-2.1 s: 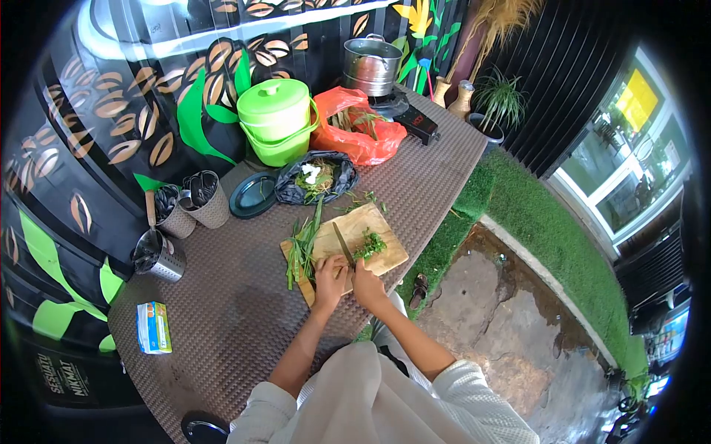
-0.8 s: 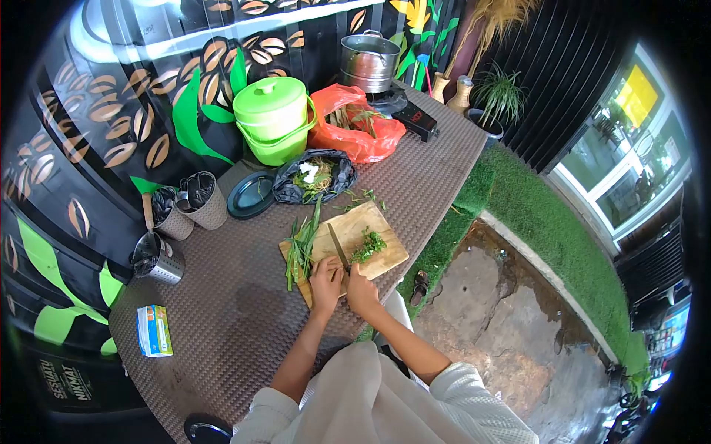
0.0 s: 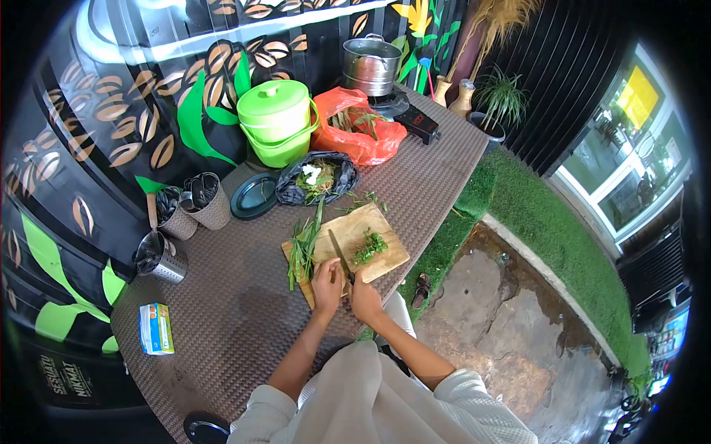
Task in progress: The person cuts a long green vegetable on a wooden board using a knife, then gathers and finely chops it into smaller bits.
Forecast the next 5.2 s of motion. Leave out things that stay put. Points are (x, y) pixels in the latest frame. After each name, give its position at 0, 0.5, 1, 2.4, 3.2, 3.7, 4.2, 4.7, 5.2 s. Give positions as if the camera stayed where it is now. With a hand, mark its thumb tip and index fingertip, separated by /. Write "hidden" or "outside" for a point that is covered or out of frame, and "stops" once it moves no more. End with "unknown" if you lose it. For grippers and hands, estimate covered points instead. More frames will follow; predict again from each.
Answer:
kitchen knife: (340, 254) (348, 253) (336, 259) (356, 251) (358, 252) (355, 255) (357, 256) (351, 255) (350, 247)
long green vegetable stalk: hidden (311, 240) (313, 239) (335, 266) (338, 264) (344, 264) (350, 261) stops
left hand: (339, 265)/(337, 256) (302, 259)/(311, 252) (314, 253)/(315, 253) (320, 236)/(320, 233) (340, 264)/(338, 261) (346, 263)/(342, 263) (348, 262)/(349, 259) stops
right hand: (350, 282)/(360, 273) (354, 283)/(363, 275) (352, 287)/(360, 279) (366, 279)/(374, 273) (368, 278)/(376, 274) (365, 282)/(373, 277) (370, 283)/(376, 273) (366, 283)/(369, 270) (363, 277)/(366, 263)

